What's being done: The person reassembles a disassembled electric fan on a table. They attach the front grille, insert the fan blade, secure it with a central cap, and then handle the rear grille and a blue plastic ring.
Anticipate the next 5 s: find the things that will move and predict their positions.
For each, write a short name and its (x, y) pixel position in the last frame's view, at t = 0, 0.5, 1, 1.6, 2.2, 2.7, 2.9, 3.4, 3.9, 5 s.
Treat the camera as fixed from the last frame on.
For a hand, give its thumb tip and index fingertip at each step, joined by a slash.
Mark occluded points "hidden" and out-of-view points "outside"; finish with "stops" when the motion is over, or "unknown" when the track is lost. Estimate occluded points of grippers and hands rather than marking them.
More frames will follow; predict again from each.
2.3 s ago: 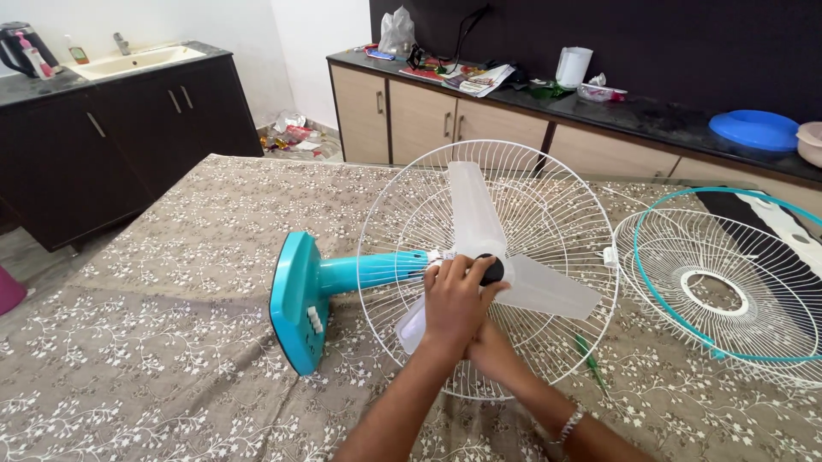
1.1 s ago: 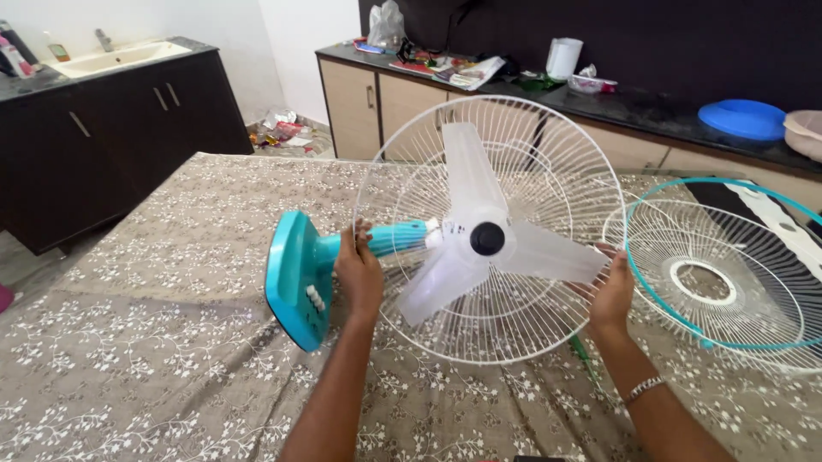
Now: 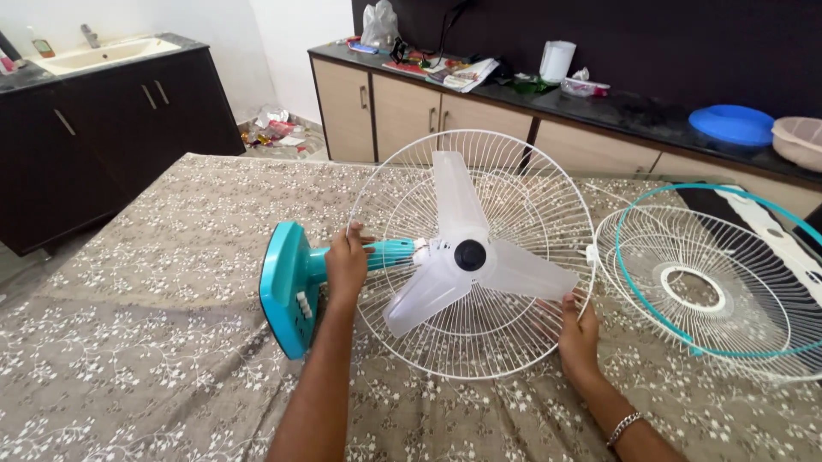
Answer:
teal and white table fan: (417, 257) (353, 206) (206, 210) (164, 226) (173, 231) stops
blue plastic ring: (719, 269) (719, 269) (719, 269) (719, 269) (719, 269) (727, 277) (729, 269) (737, 266) (644, 219) (533, 202)
left hand: (356, 224)/(364, 230) (265, 212)/(289, 209) (160, 254)/(178, 241) (162, 262)/(157, 256) (234, 324)/(237, 327) (400, 312)/(396, 312) (424, 318)/(419, 320) (453, 328)/(445, 314) (531, 342)/(534, 295) (411, 315)/(393, 319)
right hand: (570, 296)/(560, 294) (587, 214)/(572, 189) (548, 337)/(566, 343) (636, 343)/(647, 338) (637, 310)/(641, 305) (673, 334)/(686, 333) (672, 333)/(689, 343) (696, 290)/(689, 294) (533, 327)/(534, 324) (625, 338)/(623, 337)

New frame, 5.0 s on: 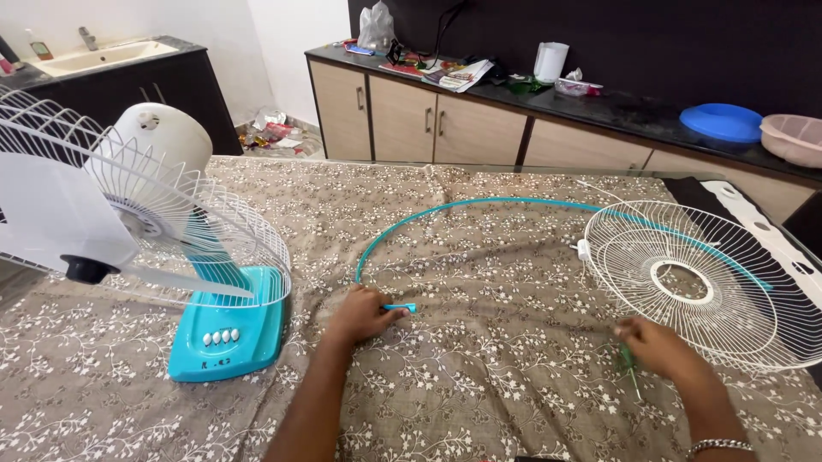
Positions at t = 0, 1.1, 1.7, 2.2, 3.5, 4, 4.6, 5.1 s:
green screwdriver: (631, 367) (664, 379) stops
left hand: (406, 313)/(388, 318) (455, 330)/(449, 328) (460, 306)/(461, 305) (461, 311)/(463, 304) (454, 305)/(438, 300) (451, 303)/(438, 297) (462, 312)/(463, 300) (467, 313)/(471, 306)
right hand: (620, 336)/(617, 335) (562, 310)/(559, 305) (477, 315)/(473, 305) (478, 315)/(475, 308) (499, 302)/(474, 310) (492, 302)/(476, 310) (478, 310)/(473, 312) (479, 312)/(475, 309)

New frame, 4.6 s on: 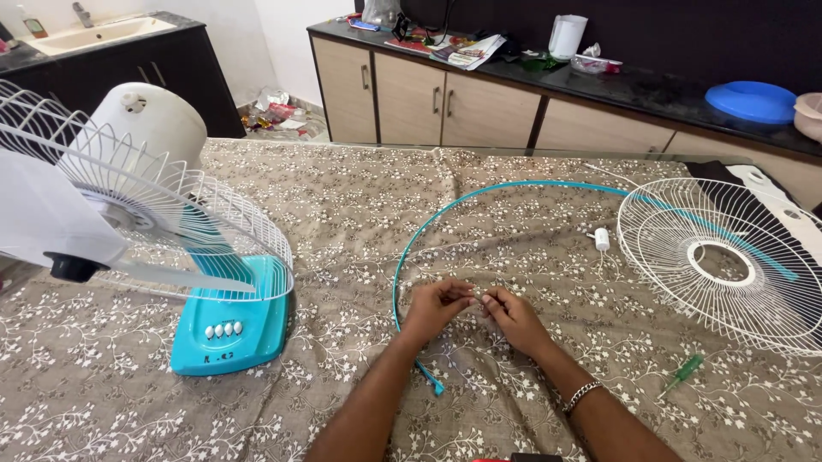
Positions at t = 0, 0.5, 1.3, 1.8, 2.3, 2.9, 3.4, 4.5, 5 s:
left hand: (471, 303)/(472, 290) (476, 305)/(481, 297) (470, 299)/(471, 295) (466, 293)/(466, 295) (462, 292)/(464, 292) (468, 295)/(468, 293) (474, 302)/(472, 294) (475, 297)/(471, 305) (475, 304)/(466, 307)
right hand: (487, 300)/(482, 302) (488, 303)/(484, 299) (485, 303)/(485, 298) (490, 314)/(483, 289) (487, 321)/(477, 299) (488, 300)/(482, 306) (484, 305)/(479, 301) stops

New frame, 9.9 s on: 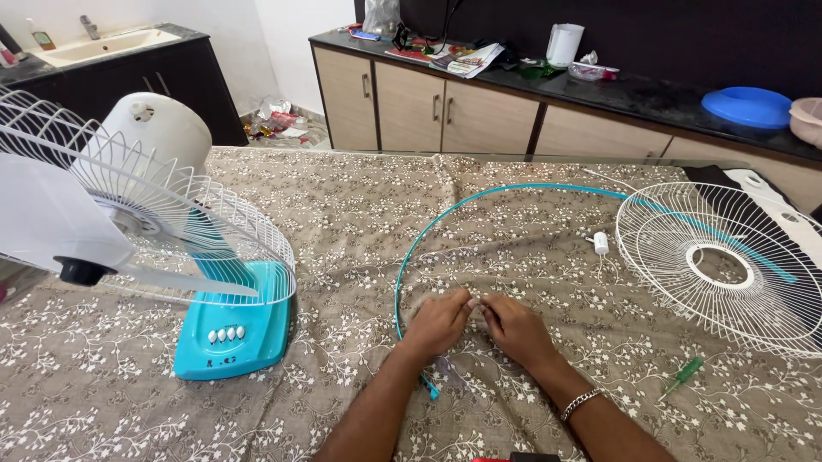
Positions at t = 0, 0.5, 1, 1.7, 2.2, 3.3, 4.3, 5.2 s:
blue plastic ring: (538, 185) (538, 185) (538, 185) (538, 185) (536, 189) (540, 185) (532, 148) (544, 124)
left hand: (472, 301)/(465, 307) (470, 296)/(460, 321) (473, 300)/(466, 308) (487, 326)/(489, 304) (415, 279)/(412, 277) (427, 277)/(430, 272) (474, 341)/(460, 338) (440, 304)/(427, 310)
right hand: (485, 310)/(485, 299) (488, 308)/(487, 296) (486, 310)/(484, 299) (497, 308)/(480, 311) (528, 301)/(529, 305) (513, 290)/(512, 297) (455, 219)/(455, 217) (716, 48)/(710, 41)

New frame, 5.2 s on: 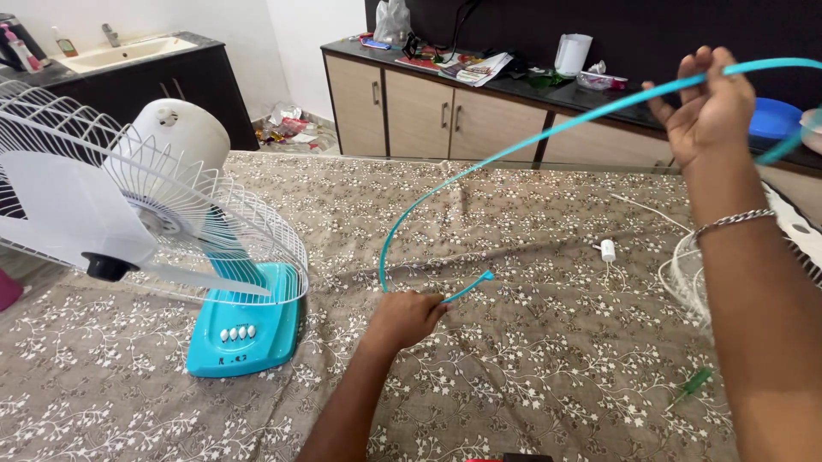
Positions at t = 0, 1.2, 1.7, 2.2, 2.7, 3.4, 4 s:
blue plastic ring: (552, 131) (485, 242) (459, 245) (466, 247) stops
left hand: (448, 306)/(436, 311) (444, 311)/(439, 308) (453, 315)/(454, 299) (475, 318)/(473, 311) (479, 308)/(475, 302) (471, 304)/(473, 280) (472, 300)/(473, 288)
right hand: (722, 58)/(716, 51) (572, 249)/(561, 236) (528, 293)/(516, 289) (515, 305)/(528, 290) (526, 314)/(537, 305) (493, 289)/(490, 289) (487, 295)/(485, 296)

